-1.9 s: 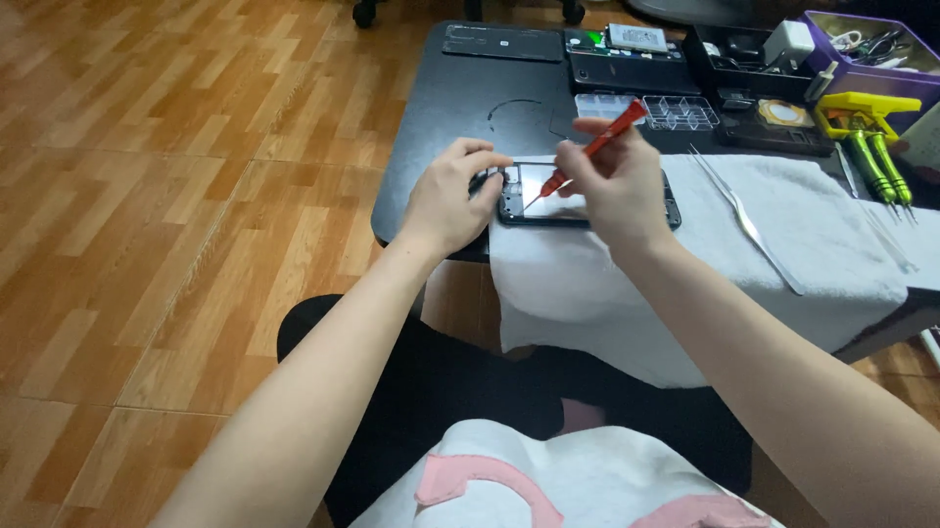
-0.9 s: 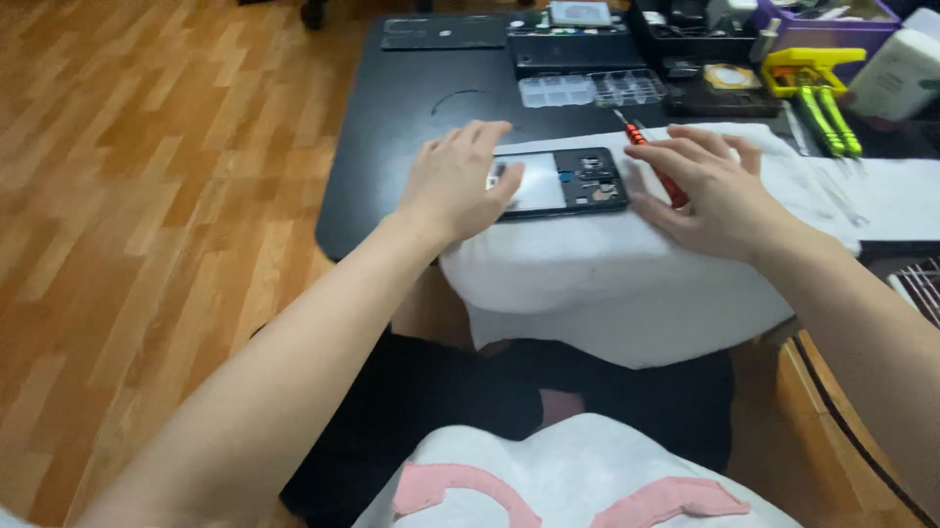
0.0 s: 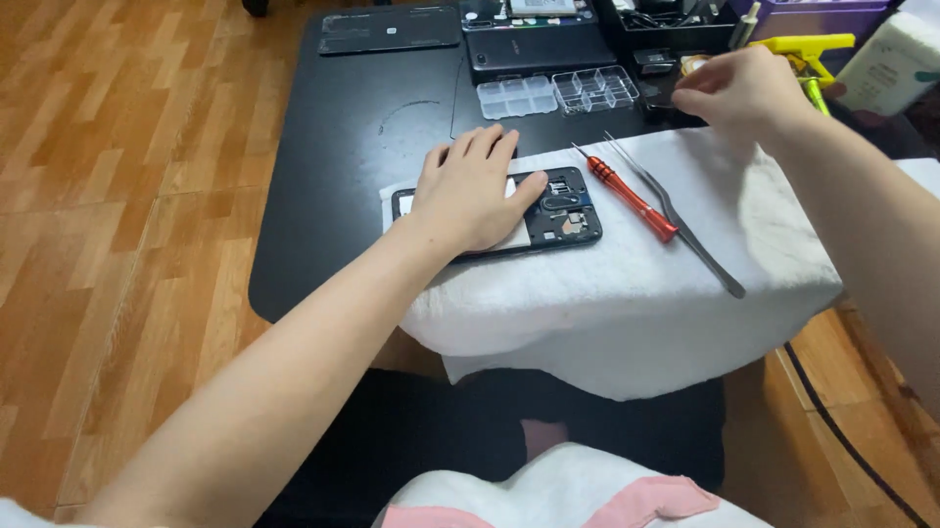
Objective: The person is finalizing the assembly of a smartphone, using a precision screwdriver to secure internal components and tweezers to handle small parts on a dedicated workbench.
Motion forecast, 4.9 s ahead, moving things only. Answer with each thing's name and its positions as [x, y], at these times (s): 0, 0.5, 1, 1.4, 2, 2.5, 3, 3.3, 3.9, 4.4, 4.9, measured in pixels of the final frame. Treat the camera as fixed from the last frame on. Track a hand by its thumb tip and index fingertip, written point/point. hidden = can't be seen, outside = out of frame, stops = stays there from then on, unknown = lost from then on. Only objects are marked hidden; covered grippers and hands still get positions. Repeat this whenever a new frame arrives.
small silver metal plate: hidden hidden hidden [618, 116] [559, 175] [556, 176] [550, 185] [558, 187] stops
left hand: [541, 173]/[514, 132] [538, 169]/[517, 133] [533, 165]/[519, 135] [531, 163]/[519, 132] [527, 162]/[521, 136] [530, 163]/[522, 138] [539, 165]/[511, 114] [552, 178]/[521, 97] [561, 172]/[524, 96] [550, 180]/[550, 96] [570, 184]/[545, 100]
right hand: [677, 96]/[677, 92] [658, 105]/[658, 97] [656, 99]/[664, 98] [629, 111]/[618, 92] [576, 166]/[567, 161] [569, 173]/[559, 165] [569, 184]/[555, 176] [579, 184]/[561, 147] [594, 202]/[573, 185] [672, 83]/[669, 83] [647, 94]/[657, 91]

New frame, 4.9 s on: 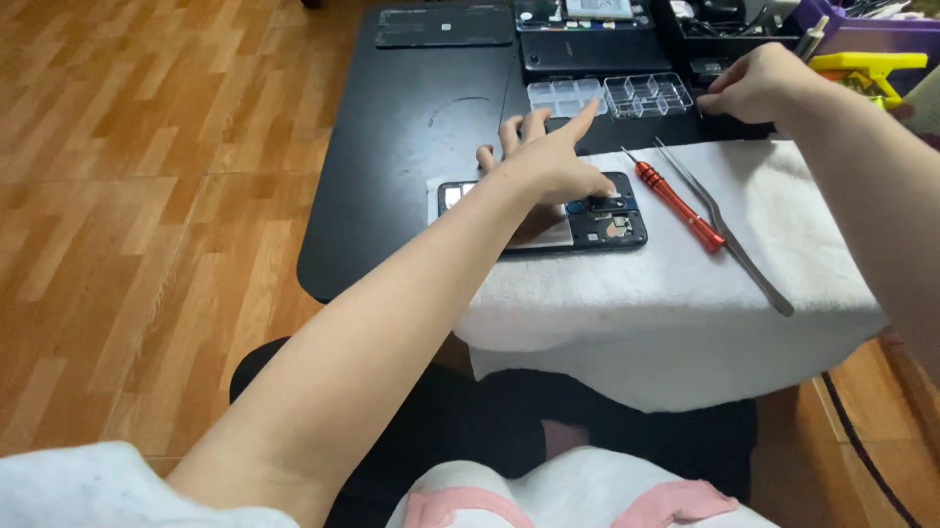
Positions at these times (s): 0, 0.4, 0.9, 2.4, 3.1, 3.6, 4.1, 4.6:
small black plastic cover piece: hidden [702, 91] [613, 201] [622, 220] stops
left hand: [615, 190]/[596, 104] [582, 147]/[588, 108] [618, 231]/[612, 190] [554, 228]/[578, 222] [552, 234]/[599, 228] [547, 230]/[599, 231] [552, 229]/[604, 227] [550, 233]/[604, 214]
right hand: [700, 104]/[710, 101] [698, 96]/[693, 72] [623, 195]/[613, 180] [627, 209]/[628, 214] [631, 224]/[631, 211] [631, 235]/[623, 221] [651, 229]/[625, 213] [655, 238]/[624, 215]

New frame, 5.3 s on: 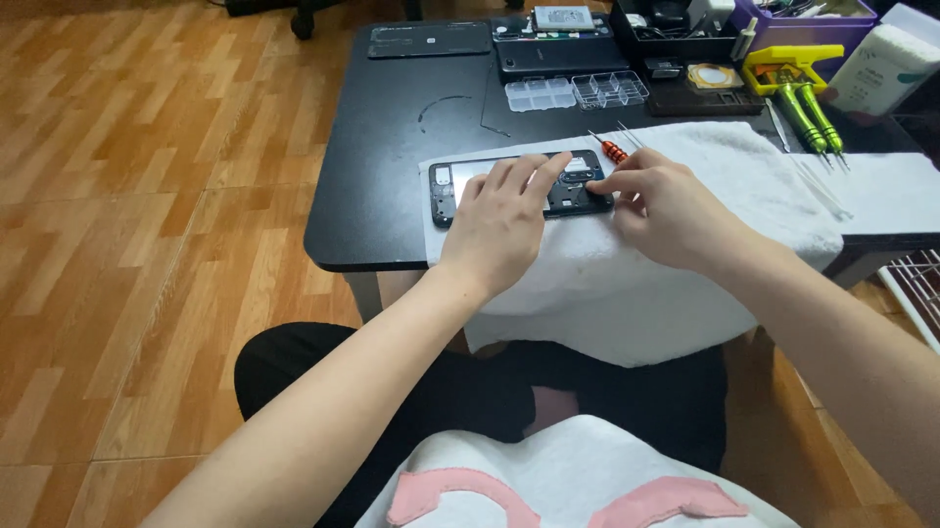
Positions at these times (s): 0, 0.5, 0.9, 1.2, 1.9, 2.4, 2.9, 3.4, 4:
red precision screwdriver: [618, 154] [618, 154] [641, 171] [638, 59] outside outside outside outside outside
left hand: [527, 200]/[568, 158] [574, 188]/[586, 159] [579, 174]/[578, 207] [552, 175]/[553, 159] [593, 121]/[589, 103] [593, 116]/[588, 106] [586, 118]/[587, 107] [585, 118]/[586, 106] [551, 86]/[553, 71]
right hand: [618, 210]/[596, 188] [656, 164]/[661, 155] [630, 143]/[606, 157] [656, 90]/[650, 39] outside/[612, 29] [591, 18]/[595, 48] [586, 21]/[591, 51] [587, 26]/[591, 52] outside/[612, 28]

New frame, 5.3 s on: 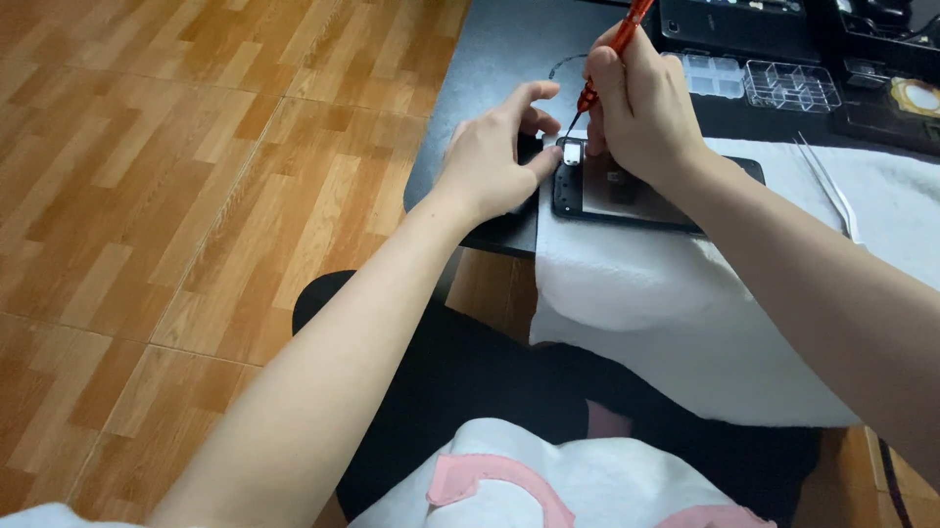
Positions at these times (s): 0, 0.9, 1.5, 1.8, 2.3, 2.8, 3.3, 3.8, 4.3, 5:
red precision screwdriver: [613, 51] [598, 48] [599, 34] [587, 38] [597, 40] [603, 40] [601, 36] [588, 43] [593, 41] [606, 44]
left hand: [555, 149]/[558, 93] [556, 150]/[570, 126] [556, 145]/[565, 133] [559, 147]/[564, 132] [559, 145]/[565, 134] [560, 147]/[567, 126] [589, 84]/[583, 78] [589, 75]/[583, 57] [604, 90]/[598, 60] [613, 67]/[601, 60]
right hand: [597, 52]/[590, 71] [580, 56]/[575, 84] [614, 25]/outside [584, 35]/outside [565, 32]/outside [580, 42]/outside [565, 60]/outside [562, 61]/outside [567, 54]/outside [594, 58]/outside

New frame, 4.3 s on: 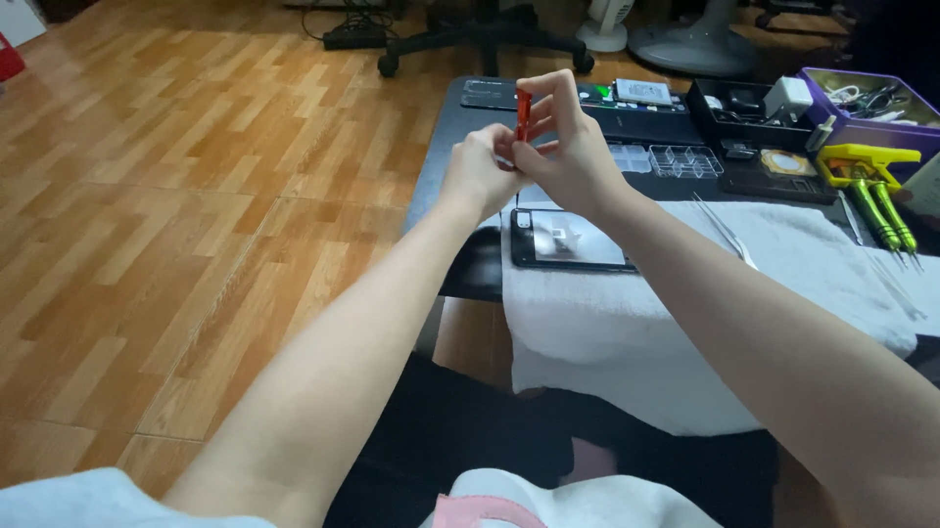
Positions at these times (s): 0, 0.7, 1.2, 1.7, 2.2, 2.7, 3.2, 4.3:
right hand: [505, 147]/[521, 90] [525, 148]/[539, 89] [521, 151]/[531, 90] [521, 148]/[525, 95] [522, 144]/[520, 91] [522, 149]/[524, 89] [529, 148]/[534, 87] [510, 98]/[516, 101]

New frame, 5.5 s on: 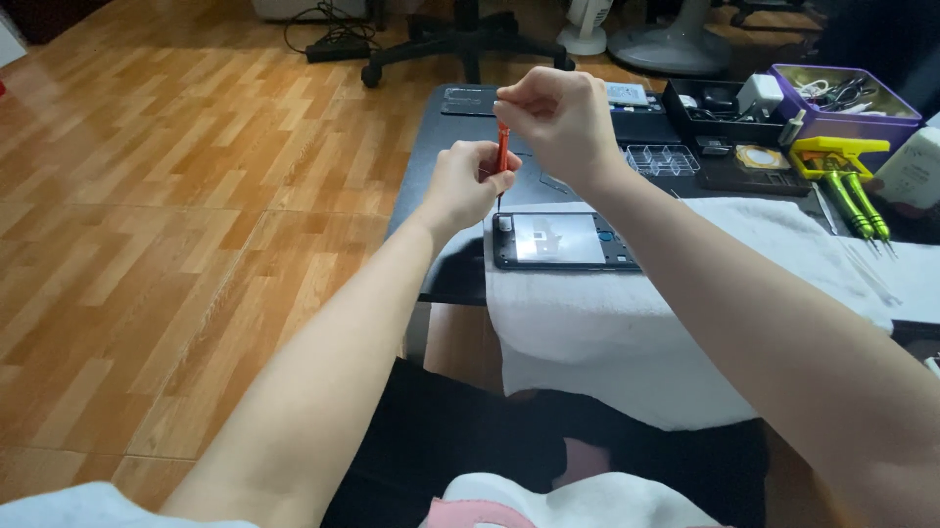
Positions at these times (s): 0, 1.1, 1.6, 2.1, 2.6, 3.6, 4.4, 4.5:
right hand: [494, 105]/[498, 106] [484, 106]/[484, 105] [489, 108]/[491, 105] [493, 107]/[495, 104] [490, 106]/[494, 104] [492, 115]/[494, 104] [507, 136]/[520, 104] [503, 155]/[524, 102]

